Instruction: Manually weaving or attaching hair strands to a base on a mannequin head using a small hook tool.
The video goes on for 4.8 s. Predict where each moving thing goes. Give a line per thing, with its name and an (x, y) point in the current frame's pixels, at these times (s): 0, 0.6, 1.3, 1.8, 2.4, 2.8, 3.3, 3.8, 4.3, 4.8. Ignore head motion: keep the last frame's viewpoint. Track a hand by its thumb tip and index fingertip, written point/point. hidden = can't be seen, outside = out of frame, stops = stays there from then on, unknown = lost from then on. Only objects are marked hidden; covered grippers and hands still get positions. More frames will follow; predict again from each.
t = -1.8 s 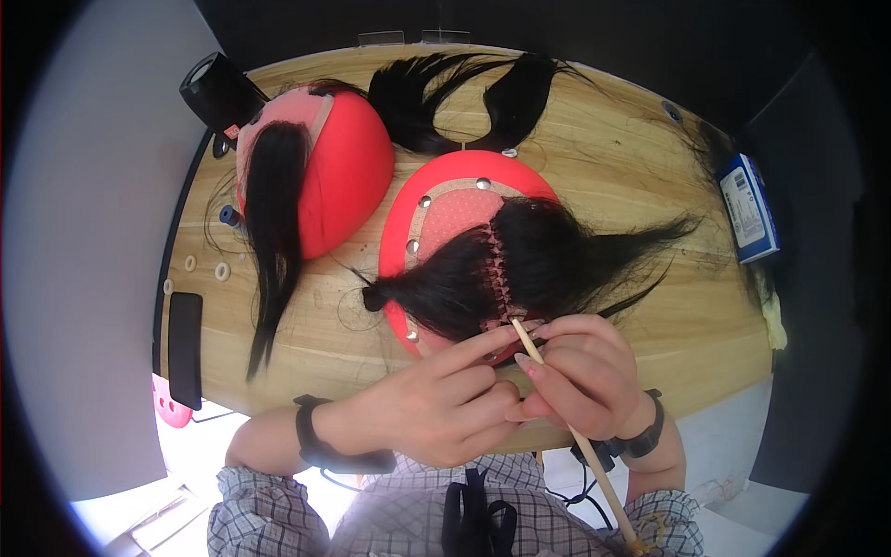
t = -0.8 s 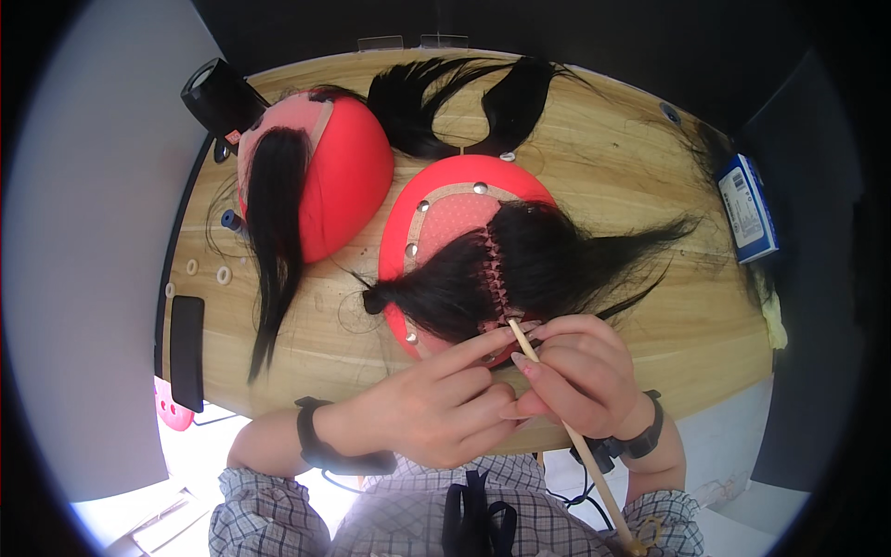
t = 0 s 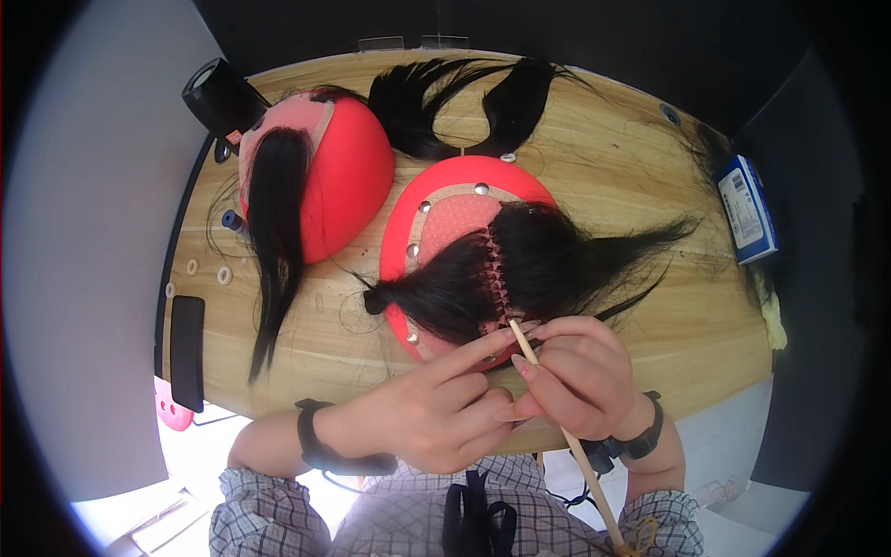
wooden-handled hook tool: (571, 437) (574, 436) (584, 429) (635, 364) (644, 335) (648, 331) (645, 335) (634, 297) (627, 282) (630, 268)
thin lock of black hair: hidden hidden hidden (522, 413) (481, 406) (479, 409) (474, 416) (475, 418) (469, 446) (465, 455)
left hand: (486, 415)/(490, 408) (484, 415)/(487, 410) (481, 418)/(482, 414) (489, 421)/(484, 415) (463, 369)/(470, 363) (452, 365)/(478, 358) (452, 373)/(465, 364) (443, 383)/(457, 365) (488, 384)/(475, 385) (499, 383)/(485, 392)
right hand: (506, 401)/(524, 375) (506, 402)/(522, 372) (510, 401)/(526, 367) (556, 361)/(550, 343) (614, 330)/(566, 325) (612, 328)/(564, 330) (606, 333)/(557, 338) (607, 300)/(561, 319) (605, 282)/(564, 303) (611, 264)/(573, 293)

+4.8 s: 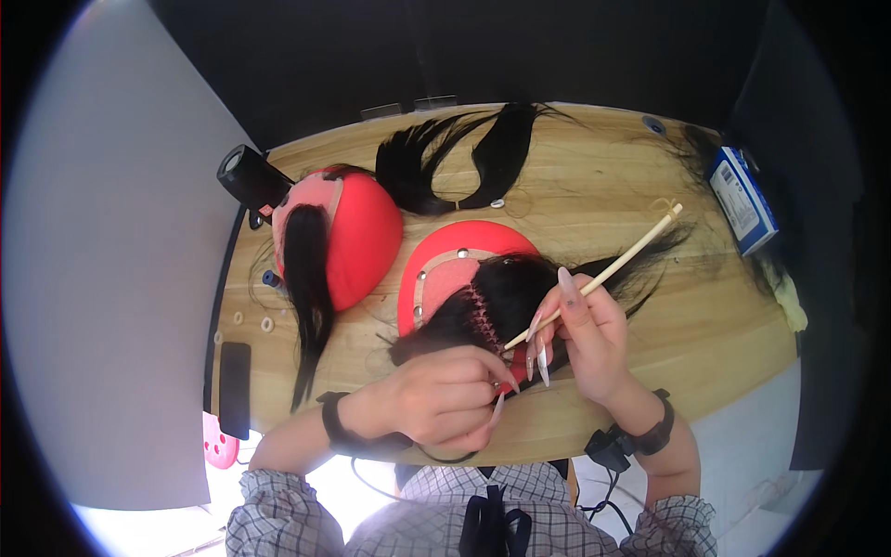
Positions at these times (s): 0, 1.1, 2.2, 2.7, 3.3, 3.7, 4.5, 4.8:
wooden-handled hook tool: (593, 284) (597, 288) (624, 353) (585, 301) (562, 306) (578, 300) (557, 277) (553, 274)
thin lock of black hair: (465, 457) (489, 419) (463, 303) (473, 237) (457, 227) (430, 213) (276, 234) (216, 296)
left hand: (491, 395)/(480, 403) (480, 422)/(477, 422) (420, 290)/(447, 340) (412, 197)/(432, 266) (417, 208)/(452, 237) (391, 200)/(411, 273) (143, 180)/(161, 208) (102, 217)/(129, 193)
right hand: (572, 284)/(547, 313) (542, 318)/(529, 322) (516, 338)/(533, 250) (528, 229)/(557, 91) (484, 263)/(459, 167) (498, 253)/(474, 221) (475, 259)/(454, 237) (464, 252)/(449, 208)

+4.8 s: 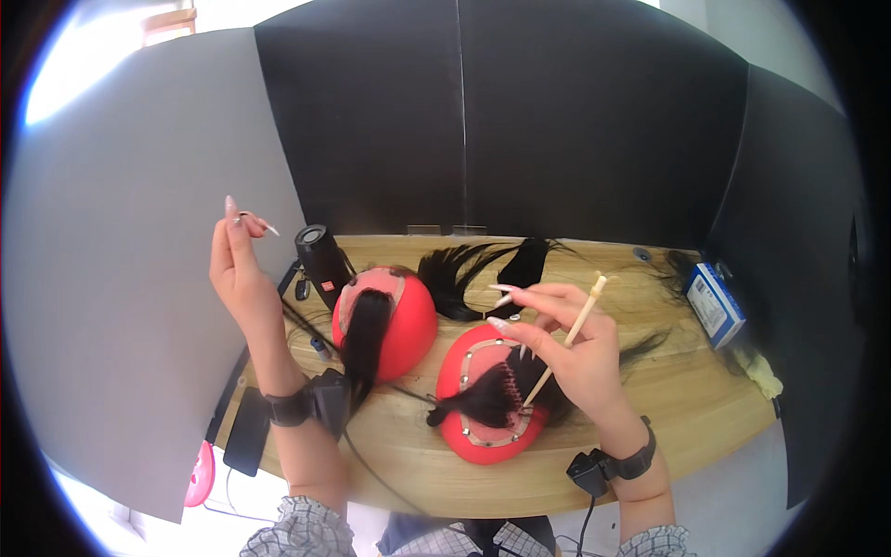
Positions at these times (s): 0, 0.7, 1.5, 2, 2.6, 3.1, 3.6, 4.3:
wooden-handled hook tool: (568, 341) (569, 359) (560, 350) (568, 364) (563, 386) (561, 372) (566, 359) (574, 347)
thin lock of black hair: (309, 329) (502, 320) (478, 288) (515, 325) (514, 329) (513, 333) (514, 328) (506, 326)
left hand: (229, 221)/(254, 217) (481, 309)/(491, 338) (452, 273)/(463, 311) (488, 311)/(507, 309) (491, 315)/(475, 325) (504, 332)/(494, 341) (501, 325)/(490, 354) (328, 227)/(323, 227)
right hand: (515, 327)/(510, 299) (509, 347)/(514, 275) (521, 345)/(522, 281) (512, 354)/(512, 286) (511, 362)/(525, 280) (511, 346)/(512, 304) (523, 337)/(514, 326) (534, 322)/(526, 324)

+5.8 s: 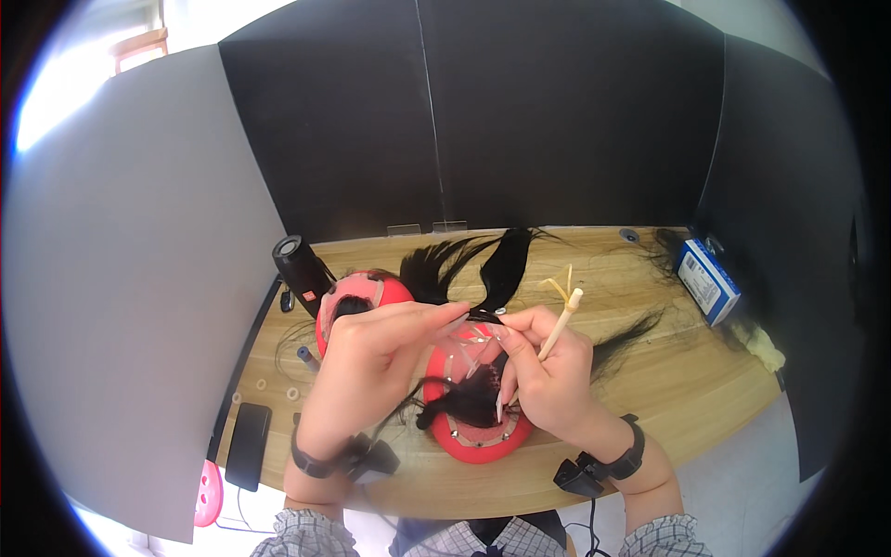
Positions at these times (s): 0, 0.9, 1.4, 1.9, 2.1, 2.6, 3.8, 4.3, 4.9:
wooden-handled hook tool: (547, 347) (554, 345) (554, 346) (552, 348) (552, 347) (546, 351) (530, 359) (543, 371) (561, 360)
thin lock of black hair: (482, 317) (432, 298) (426, 300) (459, 318) (463, 325) (482, 323) (459, 320) (438, 295) (477, 326)
left hand: (430, 331)/(457, 304) (341, 281)/(348, 263) (282, 270)/(282, 258) (226, 287)/(222, 271) (232, 266)/(229, 256) (443, 318)/(447, 278) (436, 288)/(465, 320) (418, 281)/(442, 310) (460, 313)/(477, 339)
right hand: (503, 330)/(495, 334) (508, 325)/(501, 329) (510, 326)/(503, 328) (511, 325)/(504, 332) (511, 324)/(504, 330) (499, 334)/(492, 334) (480, 354)/(463, 341) (474, 361)/(478, 324) (495, 345)/(497, 287)

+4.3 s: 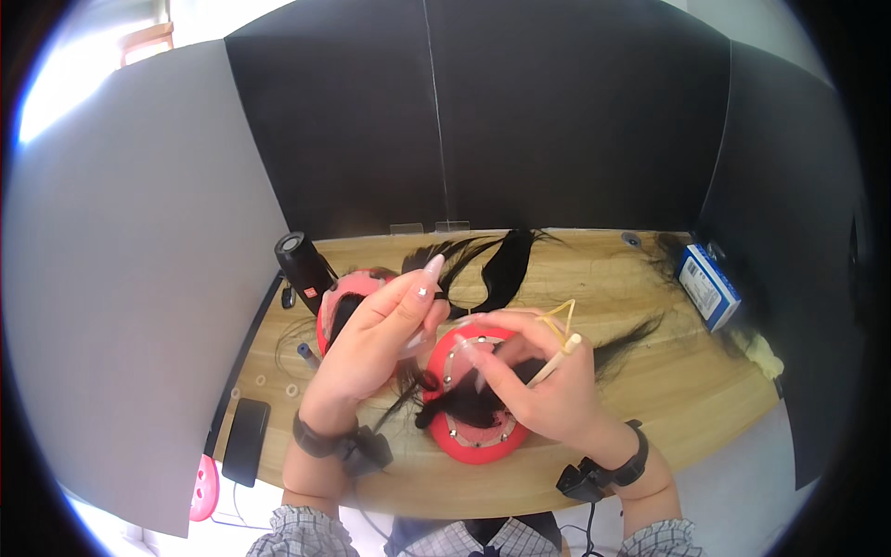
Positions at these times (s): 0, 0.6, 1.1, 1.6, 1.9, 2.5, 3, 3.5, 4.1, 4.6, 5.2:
wooden-handled hook tool: (543, 373) (561, 362) (563, 357) (585, 357) (591, 360) (581, 349) (572, 346) stops
thin lock of black hair: (440, 295) (478, 327) (487, 334) (493, 380) (496, 403) (500, 440) (498, 473) (505, 425) (500, 441) (495, 456) (498, 459)
left hand: (420, 281)/(444, 310) (462, 313)/(478, 340) (473, 323)/(479, 352) (474, 333)/(480, 349) (493, 394)/(490, 392) (496, 447)/(482, 442) (488, 468)/(468, 464) (499, 427)/(479, 430) (477, 434)/(470, 434) (492, 448)/(475, 456) (492, 458)/(478, 462)
right hand: (474, 361)/(479, 324) (496, 346)/(498, 288) (500, 345)/(501, 289) (530, 344)/(530, 311) (540, 350)/(546, 342) (560, 355)/(544, 360) (556, 346)/(541, 357) (556, 338)/(545, 364) unknown

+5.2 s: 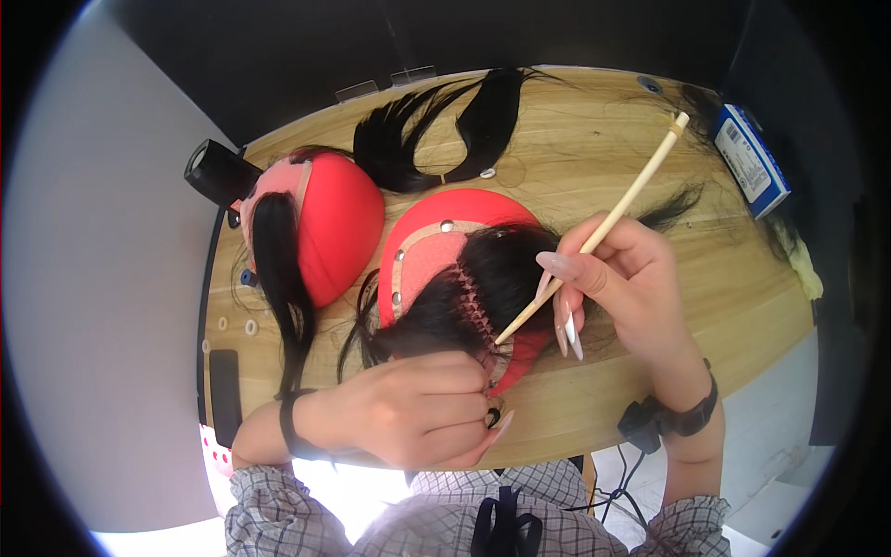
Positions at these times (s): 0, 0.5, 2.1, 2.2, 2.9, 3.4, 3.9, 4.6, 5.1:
wooden-handled hook tool: (596, 237) (585, 218) (560, 212) (559, 213) (552, 211) (560, 214) (576, 208) (554, 198) (570, 209)
right hand: (557, 264)/(544, 260) (554, 231)/(529, 240) (535, 223)/(517, 235) (529, 230)/(517, 234) (517, 233)/(522, 237) (537, 227)/(523, 239) (530, 245)/(512, 241) (516, 245)/(510, 245) (534, 237)/(519, 238)

